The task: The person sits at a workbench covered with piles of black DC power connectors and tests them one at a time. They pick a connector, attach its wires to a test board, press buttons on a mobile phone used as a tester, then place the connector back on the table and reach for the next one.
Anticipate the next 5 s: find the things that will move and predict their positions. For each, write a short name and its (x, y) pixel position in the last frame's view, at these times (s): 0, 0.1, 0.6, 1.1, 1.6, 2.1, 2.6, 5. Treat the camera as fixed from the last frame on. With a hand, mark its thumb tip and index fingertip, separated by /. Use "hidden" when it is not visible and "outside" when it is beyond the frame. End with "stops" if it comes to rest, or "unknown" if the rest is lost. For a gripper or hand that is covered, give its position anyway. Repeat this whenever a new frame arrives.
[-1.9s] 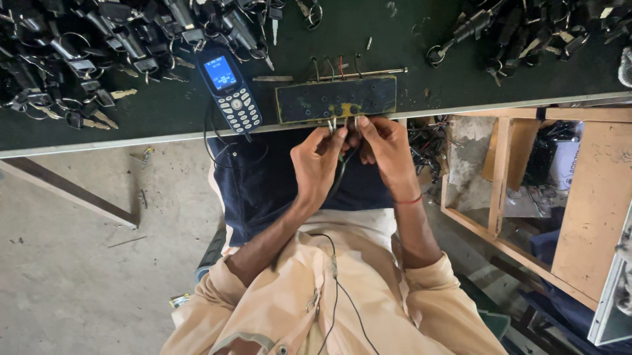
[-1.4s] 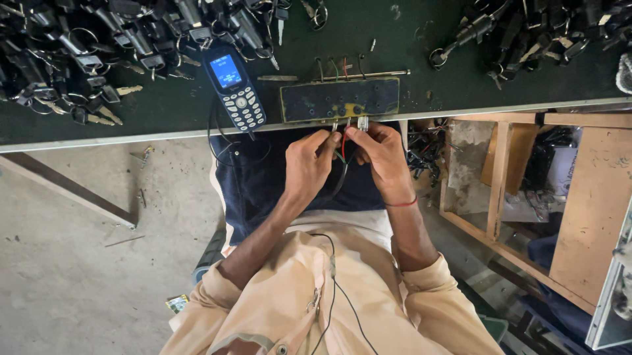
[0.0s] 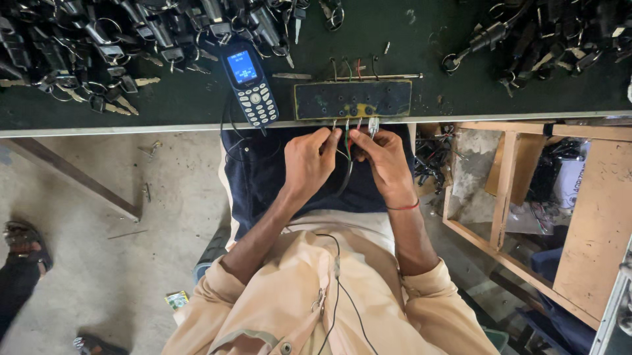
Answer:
black key switch with cable and white plug: (347, 178) (346, 178) (347, 173) (333, 171) (322, 168) (374, 177) (386, 178) hidden
left hand: (339, 131)/(327, 148) (340, 127)/(331, 143) (342, 119)/(342, 133) (381, 208)/(393, 180) (389, 194)/(390, 173) (386, 194)/(384, 170) (387, 194)/(390, 168) (327, 173)/(342, 161)
right hand: (356, 135)/(352, 140) (362, 140)/(354, 141) (360, 187)/(357, 164) (398, 205)/(389, 189) (526, 184)/(522, 171) (419, 168)/(434, 144) (435, 169)/(446, 151) unknown

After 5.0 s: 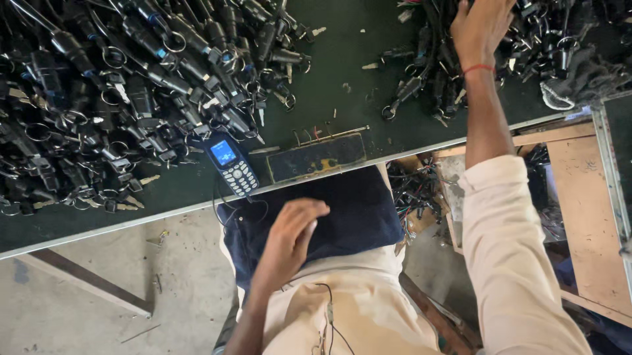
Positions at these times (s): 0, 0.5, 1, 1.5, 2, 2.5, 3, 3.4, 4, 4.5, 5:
black key switch with cable and white plug: hidden hidden (491, 30) (329, 152) (344, 206) (334, 213) (353, 215) (350, 213) (334, 219) stops
left hand: (314, 224)/(324, 210) (333, 236)/(344, 227) (339, 243)/(351, 234) (332, 158)/(347, 148) (339, 209)/(345, 208) (331, 211)/(335, 212) (347, 215)/(352, 212) (350, 221)/(338, 196) (337, 197)/(326, 197) (330, 195)/(317, 196) (327, 190)/(317, 189)

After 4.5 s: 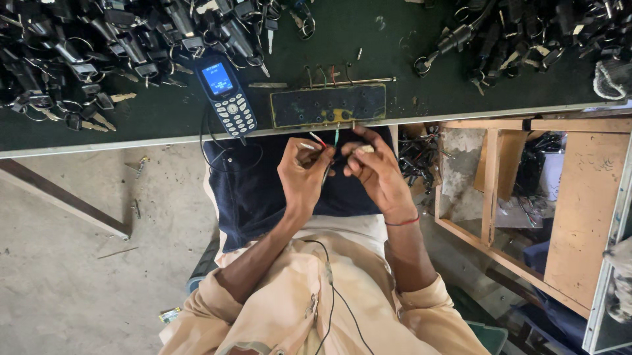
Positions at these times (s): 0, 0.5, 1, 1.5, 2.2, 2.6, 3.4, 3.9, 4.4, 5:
black key switch with cable and white plug: (328, 172) (326, 175) (326, 177) (323, 181) (330, 183) (329, 183) (330, 184) (329, 182) (330, 177) (307, 180)
left hand: (331, 150)/(317, 148) (329, 143)/(318, 141) (328, 144)/(317, 140) (325, 142)/(318, 136) (325, 148)/(323, 141) (325, 145)/(323, 139) (320, 140)/(317, 153) (322, 130)/(324, 146) (329, 122)/(334, 135) (357, 220)/(358, 186)
right hand: (361, 151)/(355, 133) (357, 136)/(343, 152) (356, 132)/(343, 142) (356, 128)/(345, 131) (342, 134)/(342, 129) (344, 133)/(346, 129) (344, 131)/(345, 128) (357, 136)/(347, 142) (345, 176)/(336, 162) (376, 204)/(371, 210)

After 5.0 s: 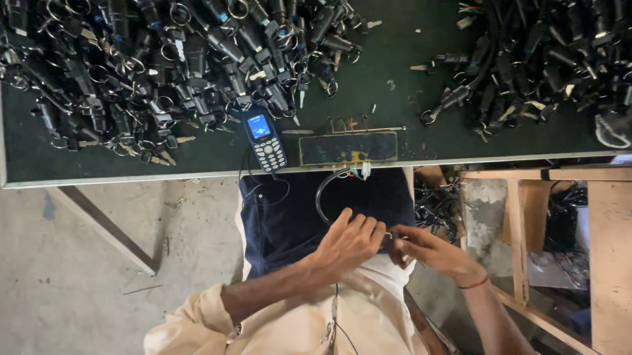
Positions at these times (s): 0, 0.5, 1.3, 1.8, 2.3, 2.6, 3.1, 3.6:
black key switch with cable and white plug: (328, 219) (338, 225) (331, 220) (333, 230) (346, 244) (347, 245) (346, 247) (351, 248)
left hand: (375, 259)/(376, 226) (380, 245)/(383, 238) (379, 252)/(379, 238) (371, 260)/(382, 248) (335, 188)/(332, 191) (353, 176)/(346, 180) (356, 180)/(349, 185) (356, 171)/(352, 178)
right hand: (395, 245)/(390, 252) (395, 186)/(385, 185) (372, 172)/(363, 177) (366, 176)/(355, 181) (363, 180)/(358, 181) (363, 182)/(355, 182) (364, 186)/(360, 191) (369, 183)/(362, 186)

